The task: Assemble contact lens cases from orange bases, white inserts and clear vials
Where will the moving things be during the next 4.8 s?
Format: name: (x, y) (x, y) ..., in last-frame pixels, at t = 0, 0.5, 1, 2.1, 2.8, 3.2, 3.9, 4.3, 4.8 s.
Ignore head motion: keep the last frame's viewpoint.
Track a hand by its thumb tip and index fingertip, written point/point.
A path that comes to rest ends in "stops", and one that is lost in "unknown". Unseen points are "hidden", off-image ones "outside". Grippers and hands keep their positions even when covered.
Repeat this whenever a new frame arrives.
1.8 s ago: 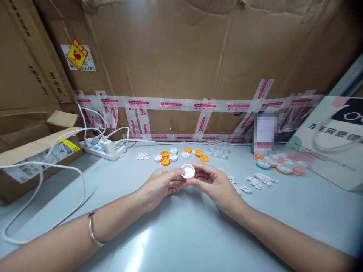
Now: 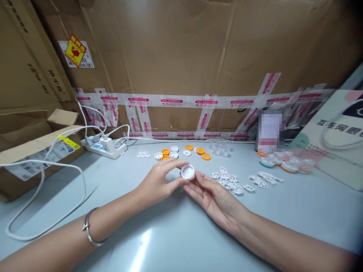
orange base with white liner: (188, 172) (187, 175) (186, 178) (185, 183) (187, 187) stops
white lens holder stem: hidden hidden hidden (255, 172) (213, 156) (195, 169) (176, 156) (192, 169) (194, 171)
white perforated lens basket: (216, 175) (216, 175) (216, 175) (216, 175) (216, 175) (215, 175) (215, 176) (211, 171) (200, 168)
left hand: (187, 178)/(190, 166) (186, 180)/(188, 171) (185, 184)/(188, 175) (186, 188)/(189, 181) (189, 182)/(192, 165) (193, 176)/(195, 179) (178, 159)/(180, 161) (188, 172)/(192, 175) (193, 176)/(197, 178)
right hand: (196, 172)/(192, 171) (195, 172)/(189, 172) (192, 175)/(189, 176) (260, 175)/(258, 173) (214, 154)/(211, 152) (198, 165)/(196, 164) (216, 178)/(215, 176) (213, 175)/(210, 171) (199, 171)/(194, 166)

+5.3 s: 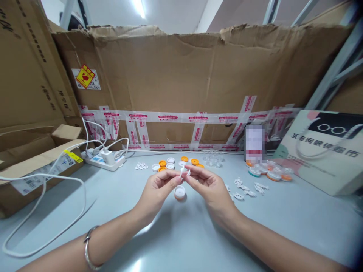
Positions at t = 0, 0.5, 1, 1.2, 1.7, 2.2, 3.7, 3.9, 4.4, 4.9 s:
white lens holder stem: (183, 172) (183, 172) (184, 177) (184, 177) (186, 183) (187, 186) (185, 184) (186, 180) (184, 177) (188, 182)
white perforated lens basket: (187, 172) (190, 171) (185, 175) (185, 176) (187, 182) (189, 182) (186, 183) (188, 179) (185, 176) (189, 180)
left hand: (181, 178)/(185, 177) (181, 178)/(183, 180) (180, 181)/(182, 183) (180, 182)/(182, 184) (184, 188)/(185, 196) (188, 189)/(189, 196) (187, 186)/(189, 193) (183, 180)/(187, 188) (184, 183)/(185, 187) (186, 194)/(184, 179)
right hand: (186, 177)/(184, 166) (190, 173)/(188, 165) (188, 179)/(186, 169) (188, 178)/(186, 169) (186, 181)/(185, 178) (186, 181)/(190, 182) (186, 182)/(190, 185) (188, 178)/(190, 178) (188, 180)/(187, 170) (188, 179)/(193, 174)

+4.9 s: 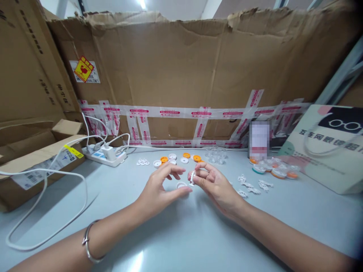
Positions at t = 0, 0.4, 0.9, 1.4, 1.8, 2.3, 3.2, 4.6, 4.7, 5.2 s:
white lens holder stem: (192, 178) (190, 184) (184, 176) (196, 194) (191, 183) (187, 179) stops
white perforated lens basket: (193, 176) (190, 182) (184, 174) (196, 192) (191, 180) (187, 176) stops
white perforated lens basket: hidden hidden (218, 176) (199, 175) (193, 173) (195, 172) (191, 178) stops
left hand: (190, 191)/(187, 175) (191, 194)/(194, 176) (184, 184)/(186, 169) (196, 205)/(201, 186) (191, 194)/(194, 175) (187, 187)/(190, 171) (187, 187)/(192, 174) (184, 183)/(190, 171) stops
right hand: (192, 176)/(197, 171) (190, 182)/(191, 173) (217, 174)/(218, 172) (198, 170)/(204, 171) (196, 171)/(196, 169) (195, 169)/(193, 167) (191, 176)/(190, 175) stops

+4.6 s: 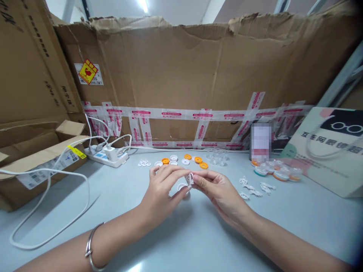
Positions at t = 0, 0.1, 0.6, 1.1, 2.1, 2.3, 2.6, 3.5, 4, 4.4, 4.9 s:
white perforated lens basket: (192, 178) (192, 178) (191, 179) (191, 180) (191, 177) (191, 178) (190, 178) (191, 179) (193, 172) (187, 179) (184, 183)
left hand: (186, 184)/(192, 173) (187, 185)/(192, 173) (186, 184)/(191, 173) (186, 186)/(191, 177) (188, 186)/(193, 171) (188, 186)/(193, 171) (187, 185)/(191, 172) (188, 186)/(192, 176) (186, 198)/(181, 182) (187, 194)/(182, 186) (187, 194)/(183, 188)
right hand: (193, 176)/(190, 174) (193, 175)/(190, 174) (192, 177)/(190, 176) (189, 180)/(186, 177) (195, 174)/(190, 172) (194, 175)/(190, 172) (194, 175)/(191, 177) (189, 179)/(186, 178) (192, 172)/(190, 168) (186, 183)/(184, 179) (185, 185)/(179, 182)

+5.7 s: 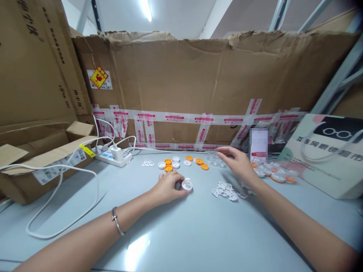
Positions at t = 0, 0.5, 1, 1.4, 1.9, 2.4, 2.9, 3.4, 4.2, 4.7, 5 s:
orange base with white liner: (187, 186) (188, 186) (192, 179) (195, 176) (195, 175) (194, 179) (195, 183) (194, 182) (195, 186) (191, 178) (189, 172)
white lens holder stem: (188, 182) (188, 183) (193, 173) (196, 167) (195, 166) (194, 170) (197, 176) (196, 175) (196, 179) (192, 170) (188, 164)
white perforated lens basket: (188, 181) (188, 181) (193, 171) (197, 165) (195, 163) (194, 167) (199, 173) (196, 172) (196, 176) (192, 168) (187, 161)
clear plastic vial: (223, 163) (223, 163) (203, 158) (199, 160) (196, 165) (196, 169) (199, 175) (197, 173) (197, 177) (192, 168) (187, 162)
left hand: (191, 192)/(187, 185) (191, 194)/(186, 184) (197, 186)/(195, 179) (198, 180)/(200, 176) (198, 180)/(200, 174) (198, 183)/(203, 180) (200, 186)/(202, 186) (200, 186)/(200, 183) (201, 189)/(201, 186) (197, 180)/(196, 178) (191, 172)/(193, 170)
right hand: (216, 155)/(215, 152) (220, 162)/(224, 159) (207, 157)/(207, 153) (203, 157)/(200, 151) (200, 164)/(196, 157) (198, 171)/(194, 163) (196, 174)/(199, 171) (197, 173)/(198, 171) (199, 173)/(200, 174) (201, 168)/(198, 163) (196, 174)/(193, 171)

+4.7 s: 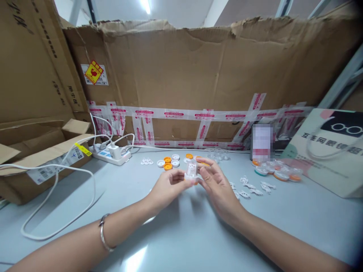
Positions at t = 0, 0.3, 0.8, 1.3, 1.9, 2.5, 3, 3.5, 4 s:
white lens holder stem: (192, 169) (187, 163) (187, 167) (188, 169) (188, 170) (188, 173) (189, 174) (188, 171) (187, 170)
white perforated lens basket: (192, 167) (186, 160) (187, 165) (187, 167) (188, 168) (188, 171) (189, 172) (187, 169) (186, 169)
clear plastic vial: (192, 168) (186, 161) (187, 166) (187, 168) (188, 168) (188, 171) (189, 172) (187, 169) (186, 169)
left hand: (196, 180)/(196, 177) (190, 172)/(192, 169) (193, 176)/(195, 177) (194, 179)/(196, 175) (194, 180)/(195, 175) (192, 181)/(192, 176) (192, 185)/(190, 177) (193, 180)/(192, 172) (192, 179)/(193, 170)
right hand: (201, 168)/(198, 162) (196, 173)/(193, 170) (195, 175)/(192, 175) (196, 176)/(193, 178) (195, 180)/(200, 176) (195, 179)/(194, 173) (195, 178)/(193, 174) (196, 176)/(192, 171) (198, 178)/(194, 174)

